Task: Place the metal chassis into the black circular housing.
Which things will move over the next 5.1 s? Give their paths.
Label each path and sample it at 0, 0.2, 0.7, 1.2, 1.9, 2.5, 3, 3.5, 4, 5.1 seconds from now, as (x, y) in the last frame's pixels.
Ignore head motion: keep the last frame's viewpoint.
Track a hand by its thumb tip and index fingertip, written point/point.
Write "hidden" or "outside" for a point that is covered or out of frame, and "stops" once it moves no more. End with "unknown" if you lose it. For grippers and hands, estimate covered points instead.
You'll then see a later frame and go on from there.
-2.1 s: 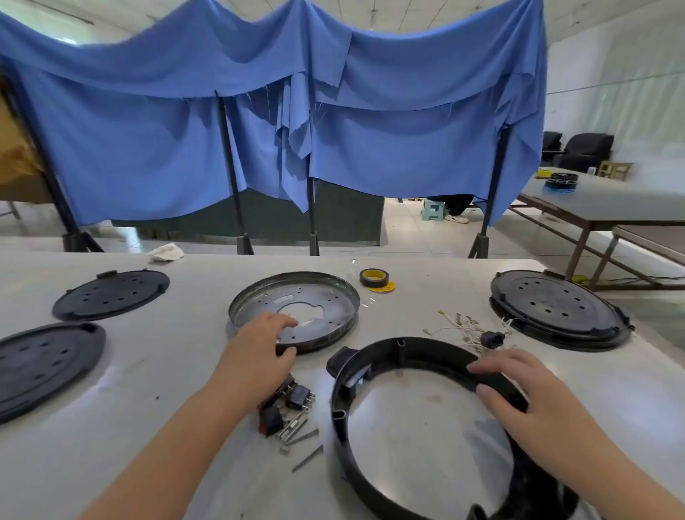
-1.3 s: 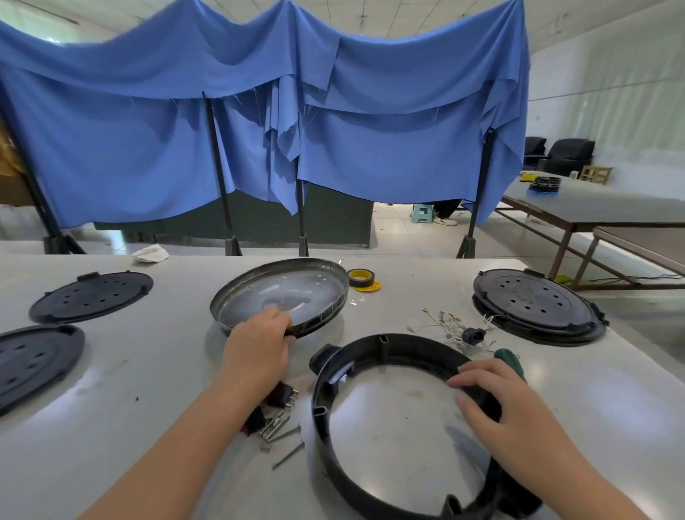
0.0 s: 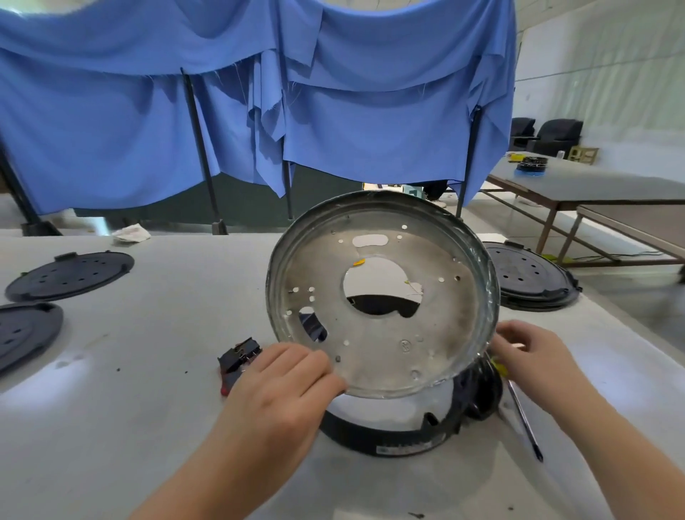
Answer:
round metal chassis: (382, 293) (379, 294) (396, 315) (399, 343) (397, 356) (388, 327) (409, 257) (396, 219) (409, 253) (393, 329)
black circular housing: (396, 391) (396, 391) (396, 391) (396, 391) (396, 391) (393, 380) (399, 297) (386, 278) (400, 293) (398, 381)
left hand: (310, 384)/(329, 390) (308, 387)/(328, 391) (311, 386)/(328, 390) (345, 399)/(345, 407) (364, 431)/(353, 413) (356, 402)/(380, 341) (362, 336)/(376, 253) (354, 290)/(366, 216) (361, 321)/(374, 247) (386, 439)/(384, 370)
right hand: (477, 326)/(474, 335) (504, 288)/(471, 304) (468, 329)/(487, 269) (484, 356)/(473, 292) (479, 325)/(485, 327) (455, 317)/(459, 336) (460, 236)/(451, 272) (446, 223)/(445, 236) (463, 265)/(457, 267) (478, 351)/(461, 312)

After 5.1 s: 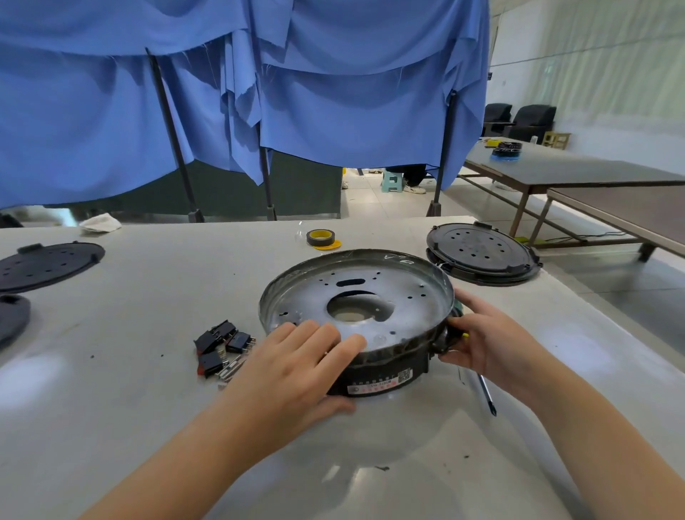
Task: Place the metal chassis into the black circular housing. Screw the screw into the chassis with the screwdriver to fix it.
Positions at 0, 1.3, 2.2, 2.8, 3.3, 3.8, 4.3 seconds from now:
round metal chassis: (358, 303) (357, 310) (356, 319) stops
long silver screw: (243, 390) (243, 390) (243, 390) (294, 383) (356, 375) (371, 370) (402, 348)
left hand: (355, 406)/(351, 343) (348, 377)/(340, 380) (260, 351)/(255, 358) (251, 324)/(250, 336) (358, 373)/(367, 369) (367, 379)/(366, 365) (345, 389)/(354, 392)
right hand: (441, 323)/(427, 288) (452, 326)/(435, 307) (448, 315)/(443, 295) (433, 319)/(421, 310) (364, 379)/(360, 354) (382, 361)/(383, 351) (414, 337)/(414, 333)

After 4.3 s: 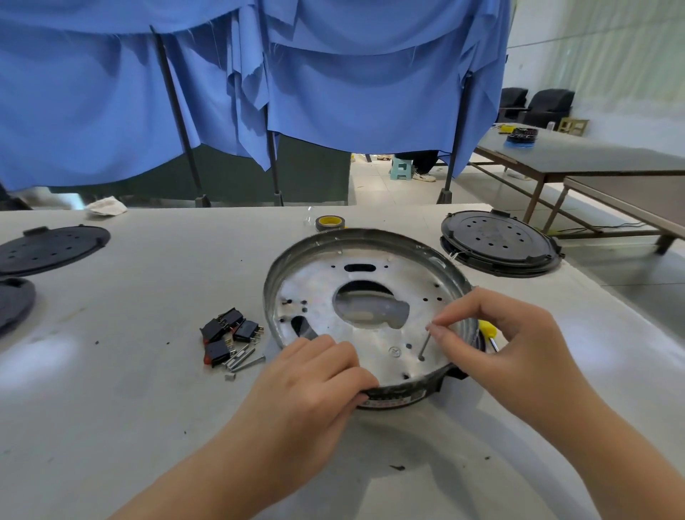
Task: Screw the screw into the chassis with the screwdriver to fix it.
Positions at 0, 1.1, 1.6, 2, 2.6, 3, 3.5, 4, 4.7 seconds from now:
round metal chassis: (370, 308) (366, 283) (371, 278) (393, 272) (373, 291) (365, 293) (368, 297) (372, 303) (369, 311)
long silver screw: (425, 343) (406, 362) (413, 352) (426, 352) hidden hidden hidden (411, 360) (435, 373)
left hand: (359, 384)/(368, 387) (337, 382)/(357, 393) (350, 368)/(370, 363) (379, 341)/(395, 330) (373, 358)/(392, 343) (366, 358)/(385, 343) (365, 367)/(384, 353) (367, 377)/(377, 371) (383, 387)/(375, 364)
right hand: (434, 331)/(436, 327) (413, 359)/(405, 353) (409, 351)/(410, 338) (424, 325)/(430, 330) (413, 327)/(419, 341) (402, 326)/(412, 338) (401, 337)/(412, 348) (398, 350)/(406, 359) (407, 299)/(406, 305)

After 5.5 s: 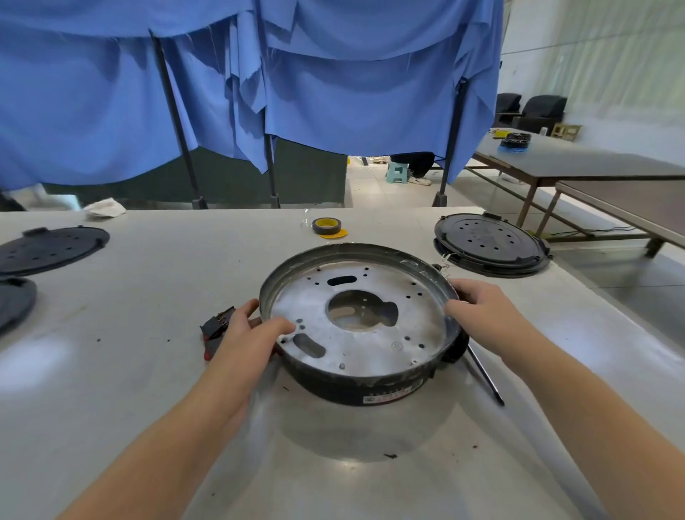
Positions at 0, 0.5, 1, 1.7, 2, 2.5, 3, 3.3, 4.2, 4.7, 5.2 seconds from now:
long silver screw: (413, 362) (413, 362) (413, 362) (413, 362) (413, 362) (413, 362) (429, 361) stops
green and yellow screwdriver: (474, 354) (474, 354) (501, 320) (457, 237) (465, 238) (460, 249) (466, 245) (471, 245) (461, 245) (481, 238) (487, 231)
left hand: (291, 326)/(271, 300) (303, 330)/(277, 300) (298, 306)/(284, 264) (425, 366)/(410, 361) (418, 371)/(412, 362) (421, 373)/(413, 360) (443, 407)/(412, 374) (377, 383)/(384, 376) (438, 357)/(404, 371) (434, 322)/(444, 315) (446, 319)/(442, 309)
right hand: (449, 310)/(423, 298) (466, 290)/(462, 293) (472, 293)/(492, 281) (412, 217)/(403, 203) (425, 244)/(403, 221) (430, 243)/(408, 217) (426, 258)/(422, 217) (437, 258)/(419, 219) (433, 242)/(396, 211) (430, 236)/(416, 217) (433, 240)/(414, 201)

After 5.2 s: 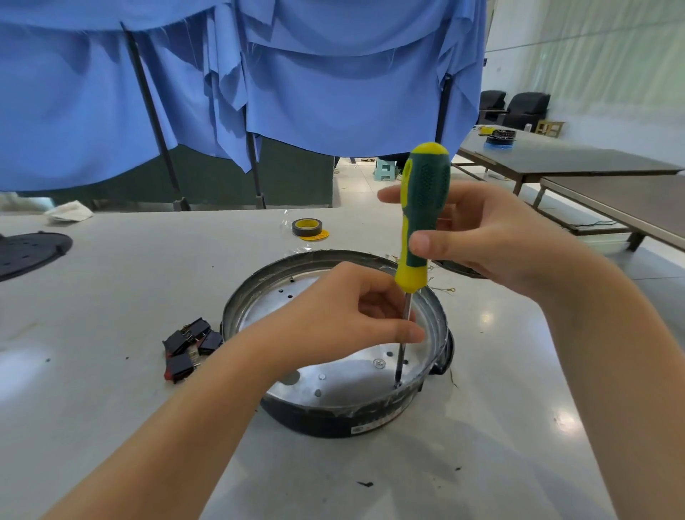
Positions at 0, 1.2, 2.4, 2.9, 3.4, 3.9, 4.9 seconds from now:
green and yellow screwdriver: (411, 274) (412, 276) (416, 277) (421, 274) (416, 271) (460, 230) (440, 291)
left hand: (423, 331)/(419, 320) (425, 334)/(419, 319) (422, 349)/(433, 339) (420, 342)/(434, 329) (406, 375)/(405, 374) (408, 373)/(409, 379) (403, 369)/(409, 375)
right hand: (405, 247)/(384, 203) (416, 265)/(383, 225) (426, 256)/(385, 207) (409, 264)/(380, 216) (411, 264)/(386, 232) (449, 216)/(433, 190) (418, 295)/(425, 288)

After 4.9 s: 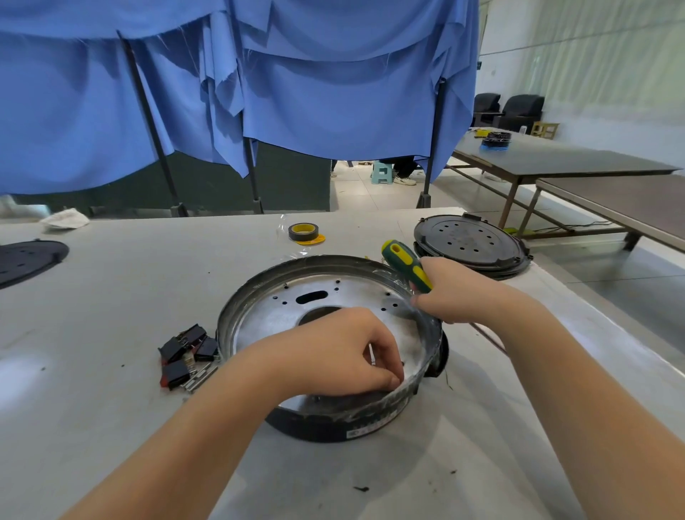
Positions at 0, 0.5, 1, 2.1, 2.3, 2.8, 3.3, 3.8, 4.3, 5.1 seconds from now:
green and yellow screwdriver: (435, 294) (438, 294) (440, 291) (445, 296) (445, 295) (444, 296) (444, 295) (457, 273) (437, 237) (405, 270)
left hand: (398, 372)/(404, 379) (398, 371)/(405, 377) (401, 372)/(405, 375) (402, 377)/(406, 383) (382, 368)/(417, 371) (389, 373)/(410, 379) (388, 372)/(413, 375) (393, 373)/(406, 376) (401, 375)/(404, 377) (404, 380)/(394, 380)
right hand: (413, 298)/(420, 291) (414, 293)/(416, 290) (413, 288)/(416, 286) (411, 298)/(419, 292) (410, 298)/(420, 292) (407, 300)/(418, 292) (401, 295)/(418, 293) (404, 266)/(420, 270) (433, 186)/(417, 194) (404, 237)/(383, 228)

